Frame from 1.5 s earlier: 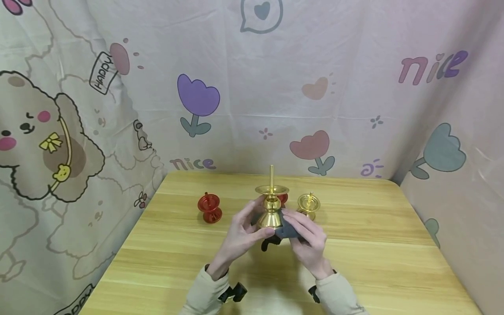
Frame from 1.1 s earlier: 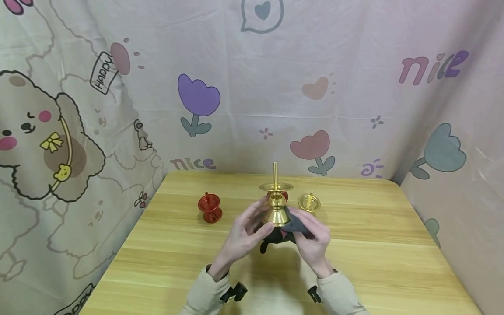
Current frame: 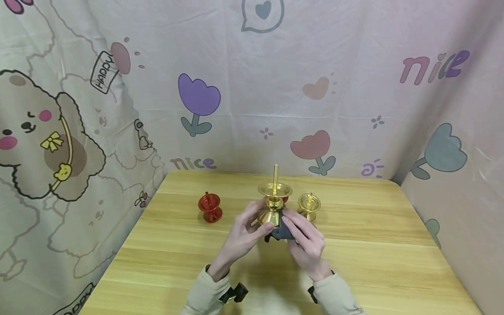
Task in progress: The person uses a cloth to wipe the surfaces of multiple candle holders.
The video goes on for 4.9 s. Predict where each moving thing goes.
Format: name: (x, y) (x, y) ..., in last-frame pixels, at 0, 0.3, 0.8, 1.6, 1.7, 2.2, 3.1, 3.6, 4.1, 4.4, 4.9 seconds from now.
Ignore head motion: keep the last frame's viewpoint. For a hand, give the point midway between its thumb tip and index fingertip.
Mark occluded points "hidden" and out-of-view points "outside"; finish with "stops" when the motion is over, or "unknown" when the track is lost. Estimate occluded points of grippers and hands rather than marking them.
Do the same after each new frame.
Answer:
gold candle holder: (274, 202) (276, 203) (277, 202) (279, 201) (280, 201) (275, 210) (260, 211) (252, 201) stops
dark gray cloth: (284, 230) (290, 230) (290, 230) (293, 228) (296, 228) (291, 234) (285, 239) (284, 242) stops
left hand: (268, 212) (267, 213) (270, 215) (271, 213) (272, 213) (262, 204) (252, 202) (246, 196) (249, 200) stops
right hand: (284, 224) (288, 221) (287, 222) (292, 219) (293, 218) (292, 223) (291, 224) (293, 226) stops

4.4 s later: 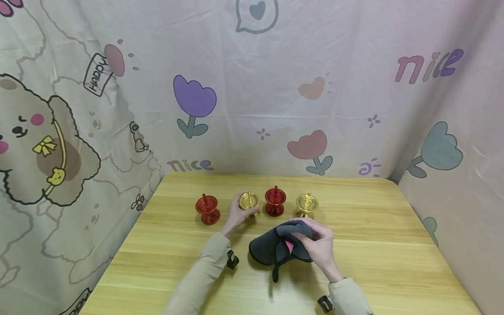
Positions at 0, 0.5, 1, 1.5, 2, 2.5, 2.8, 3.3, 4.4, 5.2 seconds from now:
red candle holder: (208, 209) (208, 209) (208, 209) (208, 209) (207, 208) (208, 209) (207, 209) (236, 220) (268, 226) (271, 225)
dark gray cloth: (280, 244) (280, 245) (282, 246) (282, 245) (283, 244) (287, 249) (287, 246) (294, 226) (286, 230) (295, 229)
left hand: (247, 201) (248, 199) (242, 201) (207, 208) (200, 206) (199, 206) (199, 206) (232, 213) (272, 222) (271, 220)
right hand: (289, 229) (289, 230) (291, 230) (291, 229) (291, 223) (295, 223) (298, 224) (309, 217) (282, 228) (298, 213)

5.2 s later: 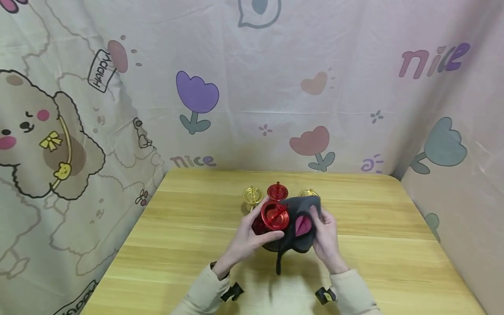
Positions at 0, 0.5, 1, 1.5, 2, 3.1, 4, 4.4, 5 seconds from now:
red candle holder: (272, 220) (274, 220) (275, 228) (276, 230) (281, 229) (282, 232) (279, 223) stops
dark gray cloth: (296, 224) (294, 229) (291, 234) (288, 226) (292, 222) (293, 221) (294, 217) (294, 218) (294, 227)
left hand: (272, 215) (272, 214) (280, 230) (284, 232) (279, 234) (282, 238) (281, 228) (280, 229) (276, 225)

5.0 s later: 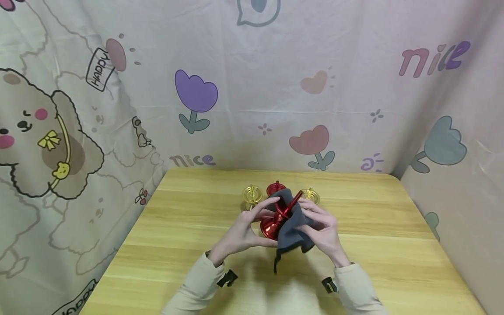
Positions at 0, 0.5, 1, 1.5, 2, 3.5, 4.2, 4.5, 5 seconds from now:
red candle holder: (276, 220) (286, 225) (287, 219) (285, 216) (284, 217) (288, 218) (287, 216) (285, 218) (281, 217)
dark gray cloth: (293, 227) (301, 226) (302, 222) (299, 219) (298, 218) (303, 221) (303, 220) (301, 221) (296, 219)
right hand: (293, 219) (298, 215) (299, 209) stops

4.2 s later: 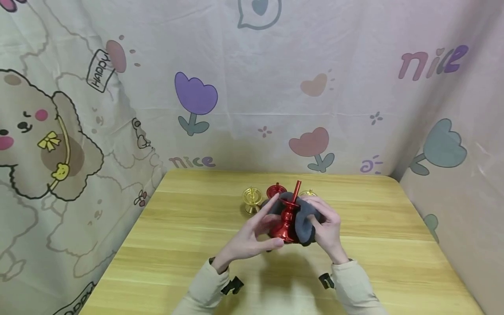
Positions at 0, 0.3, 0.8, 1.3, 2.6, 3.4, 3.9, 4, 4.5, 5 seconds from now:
red candle holder: (287, 218) (285, 219) (282, 219) (285, 218) (284, 215) (281, 215) (281, 214) (281, 214) (279, 216) (275, 215)
dark gray cloth: (303, 221) (301, 223) (297, 221) (301, 221) (299, 227) (296, 224) (296, 224) (296, 224) (293, 226) (287, 227)
left hand: (278, 220) (277, 220) (277, 221) (276, 219) (277, 219) (274, 217) (270, 216) stops
right hand: (298, 208) (295, 210) (296, 210) (297, 209) (297, 220) (294, 218) (293, 217) (292, 217) (289, 219) (286, 220)

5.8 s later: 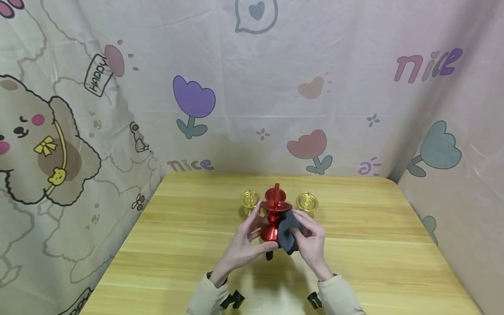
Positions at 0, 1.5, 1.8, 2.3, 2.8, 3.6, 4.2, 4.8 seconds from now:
right hand: (286, 222) (285, 219) (282, 221) (283, 221) (284, 222) (279, 235) stops

